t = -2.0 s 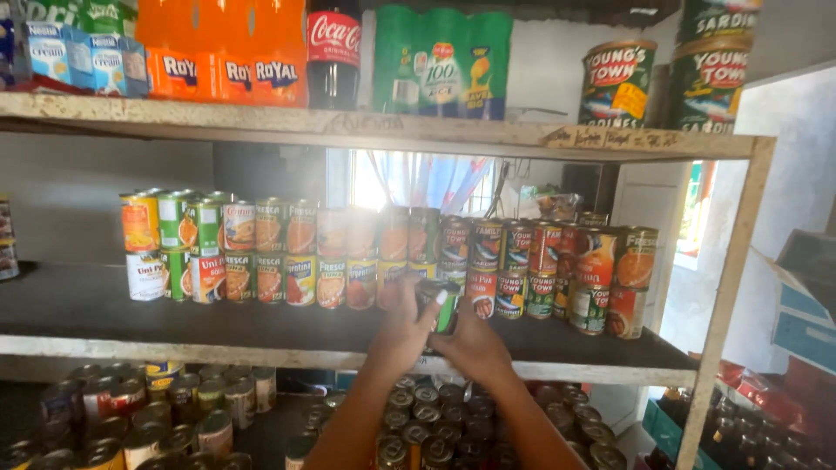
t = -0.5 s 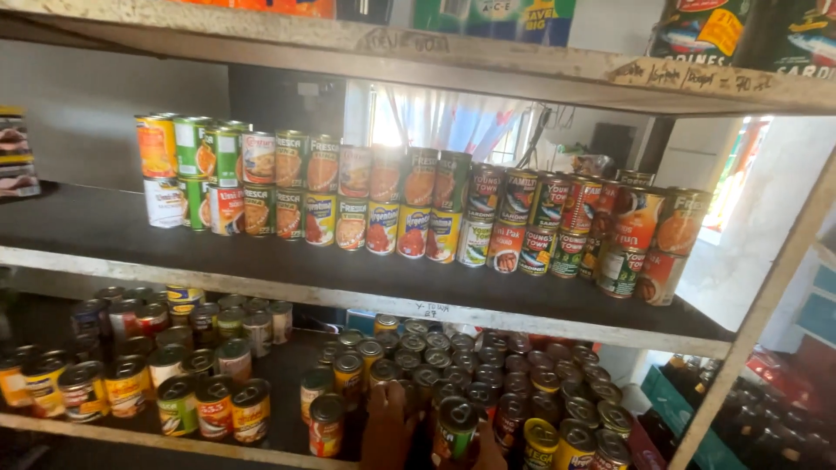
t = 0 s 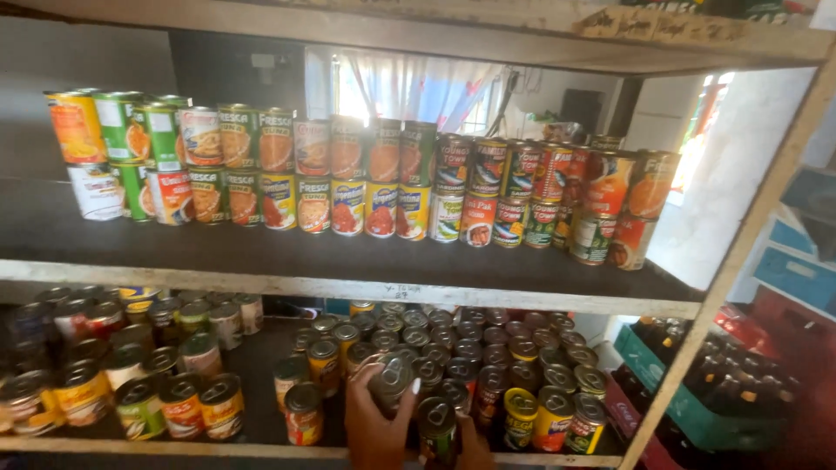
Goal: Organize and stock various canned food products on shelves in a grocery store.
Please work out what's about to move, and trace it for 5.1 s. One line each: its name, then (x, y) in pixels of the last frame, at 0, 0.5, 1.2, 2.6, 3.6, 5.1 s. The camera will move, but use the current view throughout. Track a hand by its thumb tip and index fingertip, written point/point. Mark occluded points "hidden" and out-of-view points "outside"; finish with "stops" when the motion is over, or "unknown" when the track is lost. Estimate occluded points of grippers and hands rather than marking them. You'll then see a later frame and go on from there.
green Fresca tuna can: hidden (378, 461) (356, 453) (406, 354) (425, 351) (435, 231)
green Young's Town can: (393, 381) (365, 397) (338, 391) (393, 429) (402, 423) (428, 330)
left hand: (411, 386)/(377, 365) (385, 396)/(341, 362) (357, 385)/(310, 346) (418, 426)/(366, 360) (431, 430)/(374, 350) (447, 310)/(399, 243)

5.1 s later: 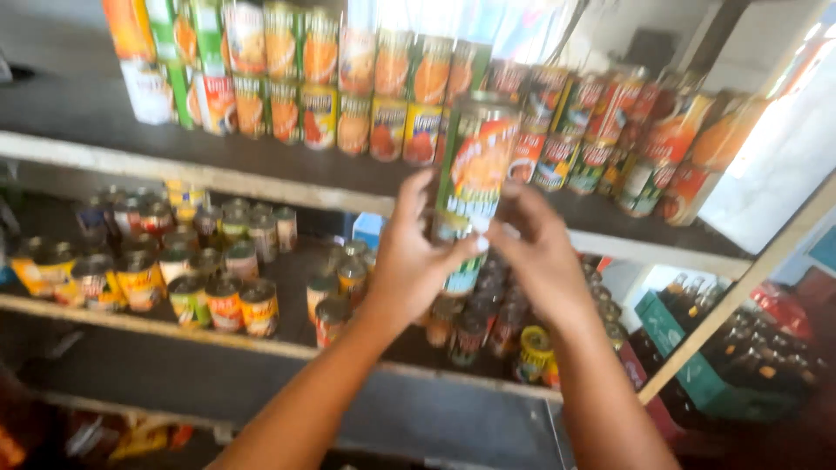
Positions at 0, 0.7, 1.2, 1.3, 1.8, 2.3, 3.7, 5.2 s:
green Fresca tuna can: (478, 159) (538, 84) (566, 110) (589, 110) (656, 116) (650, 108) hidden hidden
green Young's Town can: (460, 257) (509, 170) (538, 185) (554, 187) (617, 191) (622, 176) (599, 186) (599, 186)
red-orange labeled can: (332, 322) hidden hidden hidden hidden hidden (338, 322) (410, 338)
yellow adobo can: (260, 308) (260, 308) (260, 308) (260, 308) (260, 308) (260, 308) (260, 308) (307, 301)
left hand: (480, 241)/(439, 169) (528, 160)/(500, 102) (550, 168)/(533, 141) (568, 170)/(549, 135) (629, 179)/(608, 142) (609, 158)/(595, 135) (340, 323)/(326, 299) (325, 302)/(296, 275)
right hand: (481, 227)/(483, 190) (527, 146)/(526, 119) (552, 164)/(554, 158) (566, 165)/(566, 167) (634, 172)/(629, 174) (629, 173)/(622, 189) (521, 353)/(528, 335) (451, 337)/(491, 314)

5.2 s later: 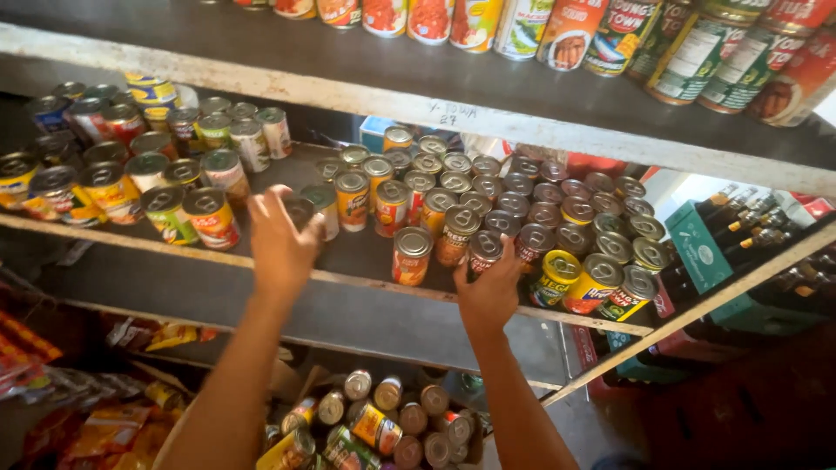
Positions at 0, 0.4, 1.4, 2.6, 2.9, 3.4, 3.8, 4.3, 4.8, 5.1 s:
red-orange labeled can: (411, 256) (411, 256) (411, 256) (411, 256) (411, 256) (411, 256) (411, 256) (428, 273) (429, 276) (447, 307)
yellow adobo can: (298, 218) (386, 241) (378, 237) (383, 244) (387, 246) (389, 245) (392, 244) (386, 240) (386, 240) hidden
dark green Young's Town sardines can: (485, 256) (487, 256) (427, 216) (453, 216) (442, 221) (436, 224) (441, 221) (439, 222) (431, 213) (458, 208)
left hand: (321, 219)/(284, 187) (398, 245)/(383, 218) (400, 248)/(381, 221) (402, 254)/(383, 227) (405, 254)/(386, 228) (408, 254)/(388, 228) (408, 253)/(389, 225) (409, 262)/(395, 239) (428, 256)/(409, 223) (434, 240)/(443, 208)
right hand: (463, 259)/(510, 235) (467, 259)/(514, 235) (404, 243)/(444, 186) (448, 230)/(474, 178) (434, 230)/(455, 174) (424, 235)/(451, 178) (426, 243)/(451, 214) (429, 266)/(441, 238) (438, 268)/(446, 237) (466, 285)/(455, 248)

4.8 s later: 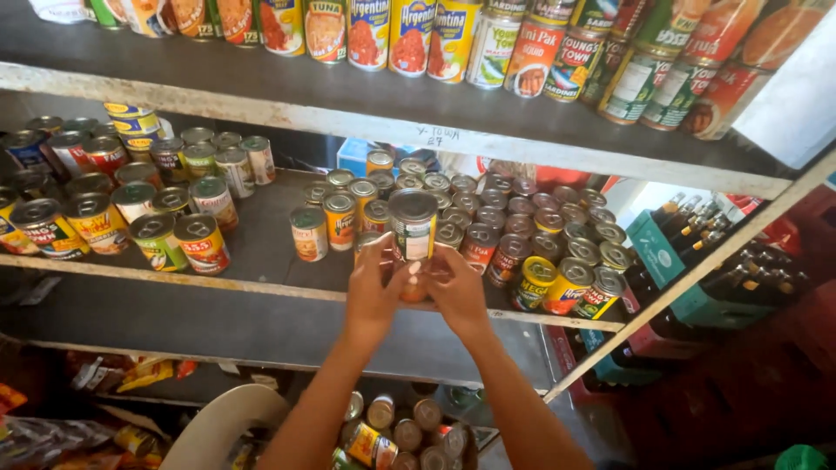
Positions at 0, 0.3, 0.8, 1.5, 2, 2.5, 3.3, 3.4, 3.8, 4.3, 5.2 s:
red-orange labeled can: (413, 281) (431, 299) (438, 316) (516, 194) (576, 111) (579, 106) (601, 83) (601, 82) (605, 80) (596, 75) (593, 82)
dark green Young's Town sardines can: (411, 226) (437, 218) (457, 226) (584, 41) outside outside outside outside outside outside (614, 29)
left hand: (411, 265)/(392, 236) (417, 246)/(423, 218) (467, 259)/(429, 207) (549, 130)/(528, 77) (601, 54)/(590, 25) (593, 71)/(582, 62) (578, 104)/(588, 69) (577, 104)/(590, 71) (574, 111)/(587, 76) (560, 113)/(580, 80) (324, 239)/(317, 218)
right hand: (420, 277)/(426, 248) (447, 287)/(435, 255) (462, 296)/(451, 255) (544, 167)/(547, 131) (594, 81)/(607, 60) (587, 107)/(621, 66) (589, 113)/(602, 102) (589, 116)/(601, 104) (583, 119)/(595, 99) (577, 114)/(594, 91) (500, 239)/(509, 221)

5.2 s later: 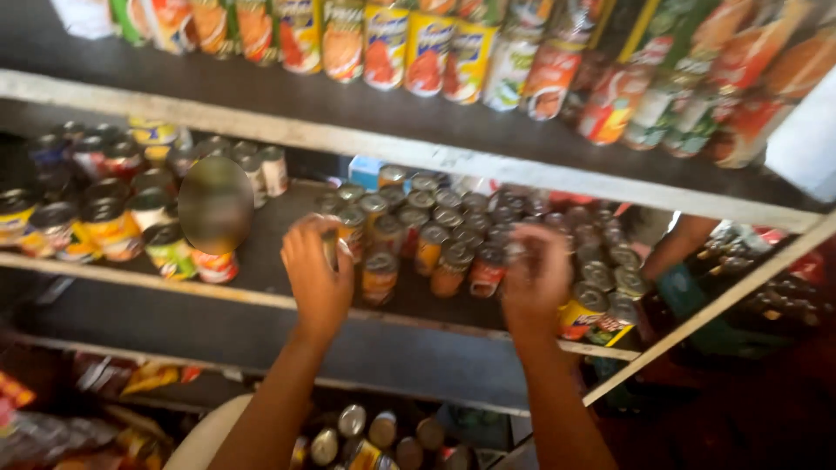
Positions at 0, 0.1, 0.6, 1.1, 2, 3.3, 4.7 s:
yellow adobo can: (379, 278) (379, 278) (387, 270) (396, 271) (400, 282) (505, 226) (593, 94)
white Century tuna can: (332, 248) (332, 248) (324, 240) (356, 224) (400, 241) (524, 107) outside
left hand: (342, 245)/(337, 223) (326, 248)/(312, 219) (340, 249)/(302, 220) (361, 236)/(338, 210) (408, 281)/(394, 256) (495, 219)/(468, 146) (595, 98)/(571, 89)
right hand: (517, 249)/(527, 232) (448, 267)/(460, 240) (376, 287)/(400, 260) (382, 290)/(407, 256) (393, 288)/(410, 264) (500, 237)/(532, 148) (588, 115)/(610, 97)

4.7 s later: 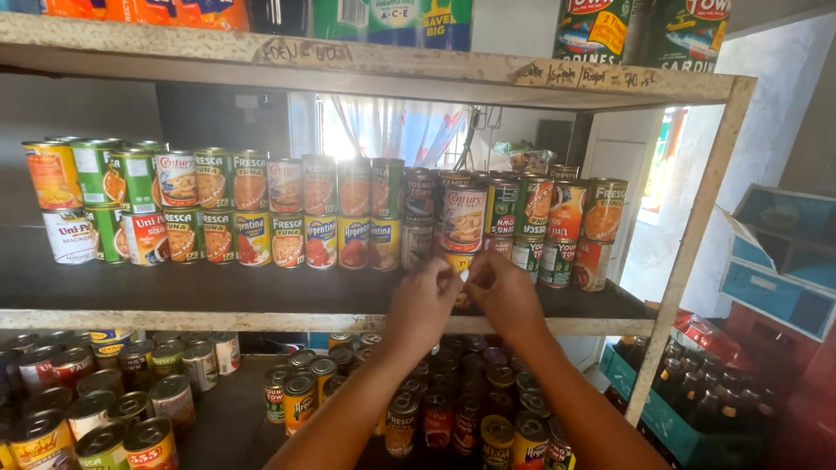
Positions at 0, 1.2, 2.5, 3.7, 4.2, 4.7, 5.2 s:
white Century tuna can: (462, 217) (463, 212) (461, 212) (467, 236) hidden hidden hidden
green Fresca tuna can: (401, 424) (401, 424) (401, 424) (401, 424) (407, 418) (413, 430) (361, 437)
left hand: (461, 277)/(447, 272) (467, 259)/(452, 236) (462, 257)/(452, 256) (402, 412)/(404, 392) (418, 427)/(396, 391) (420, 446)/(404, 406) (380, 447)/(353, 414)
right hand: (465, 286)/(475, 273) (461, 277)/(471, 248) (463, 286)/(465, 264) (552, 404)/(560, 390) (484, 446)/(504, 407) (477, 451)/(494, 409) (474, 462)/(488, 412)

